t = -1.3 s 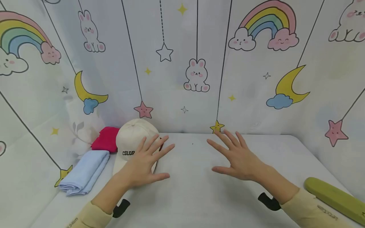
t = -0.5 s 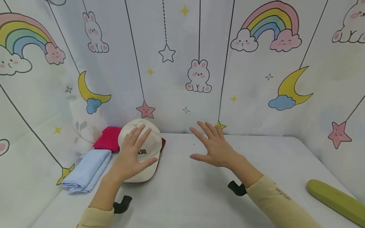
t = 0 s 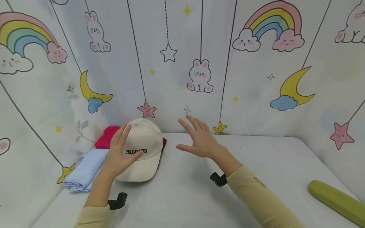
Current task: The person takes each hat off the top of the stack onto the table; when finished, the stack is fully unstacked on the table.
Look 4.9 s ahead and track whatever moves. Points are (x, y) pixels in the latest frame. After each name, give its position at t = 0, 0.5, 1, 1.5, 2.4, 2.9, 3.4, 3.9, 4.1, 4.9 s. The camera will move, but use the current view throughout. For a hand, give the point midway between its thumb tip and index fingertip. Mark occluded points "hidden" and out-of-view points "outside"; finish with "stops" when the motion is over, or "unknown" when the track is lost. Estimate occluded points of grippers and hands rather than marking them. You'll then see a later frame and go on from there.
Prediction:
cream COLORADO baseball cap: (141, 148) (141, 148) (141, 148) (141, 148) (136, 148) (135, 146) (133, 141) (137, 137) (142, 138) (171, 134)
left hand: (137, 140) (125, 141) (123, 146) (122, 150) (123, 158) (121, 156) (119, 151) (123, 146) (128, 145) (158, 141)
right hand: (179, 133) (163, 128) (155, 127) (151, 131) (149, 136) (147, 134) (145, 128) (151, 124) (157, 124) (187, 122)

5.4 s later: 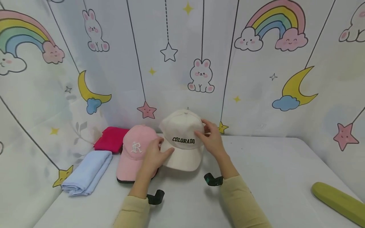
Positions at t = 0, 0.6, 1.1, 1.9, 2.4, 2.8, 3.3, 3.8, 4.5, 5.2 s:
cream COLORADO baseball cap: (183, 138) (187, 144) (188, 147) (186, 143) stops
left hand: (170, 144) (174, 150) (174, 154) (170, 145) (149, 141) (132, 142) (126, 149) (125, 155) (124, 157) (124, 159)
right hand: (198, 126) (201, 131) (201, 135) (199, 143) (197, 141) (197, 140) (198, 139) (196, 134) (161, 136) (151, 146)

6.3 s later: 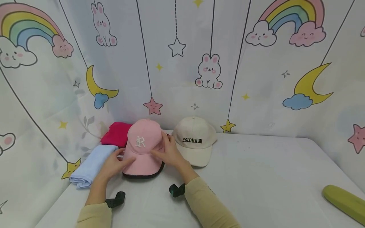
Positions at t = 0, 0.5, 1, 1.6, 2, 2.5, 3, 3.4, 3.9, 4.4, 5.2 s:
pink baseball cap: (143, 146) (142, 143) (139, 138) (137, 130) (141, 126) (155, 123) (184, 120) (207, 121) (233, 124) (244, 132) (241, 145)
left hand: (130, 155) (129, 152) (124, 145) (121, 138) (126, 133) (141, 132) (169, 127) (193, 127) (217, 131) (229, 138) (229, 152)
right hand: (155, 140) (154, 138) (152, 133) (151, 122) (157, 117) (171, 113) (200, 111) (223, 113) (248, 117) (260, 123) (256, 137)

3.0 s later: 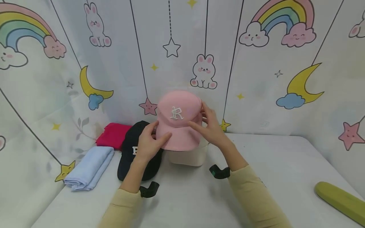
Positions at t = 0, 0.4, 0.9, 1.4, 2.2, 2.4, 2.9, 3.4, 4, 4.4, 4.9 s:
pink baseball cap: (179, 120) (201, 121) (227, 124) (238, 132) (235, 145) (236, 145) (232, 143) stops
left hand: (165, 127) (188, 127) (212, 130) (224, 138) (224, 151) (224, 154) (214, 151) (196, 147) (167, 144) (148, 138) (133, 138)
right hand: (195, 111) (217, 113) (242, 116) (254, 123) (250, 136) (248, 140) (246, 142) (245, 139) (243, 138) (245, 136) (235, 129)

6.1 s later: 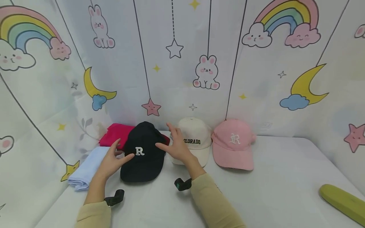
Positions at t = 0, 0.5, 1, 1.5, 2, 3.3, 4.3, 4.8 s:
black baseball cap with white R: (143, 151) (143, 151) (142, 152) (142, 151) (142, 146) (175, 133) (239, 123) (275, 126)
left hand: (126, 147) (126, 151) (128, 156) (129, 155) (128, 149) (158, 137) (222, 124) (255, 128)
right hand: (163, 133) (156, 146) (155, 149) (153, 146) (154, 140) (190, 125) (258, 117) (292, 119)

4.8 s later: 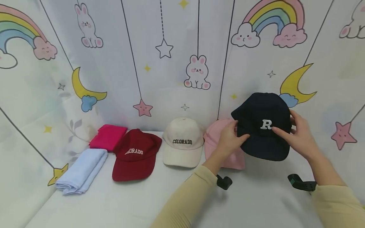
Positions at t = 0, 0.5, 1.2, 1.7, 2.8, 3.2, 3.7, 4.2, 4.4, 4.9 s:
black baseball cap with white R: (264, 125) (276, 137) (272, 149) (266, 147) stops
left hand: (245, 128) (259, 140) (257, 153) (233, 144) (135, 138) (121, 142) (122, 147) (121, 150) (121, 151) (120, 154)
right hand: (281, 118) (294, 129) (284, 144) (280, 142) (278, 131) (257, 118) (218, 113) (181, 119) (171, 123) (153, 136)

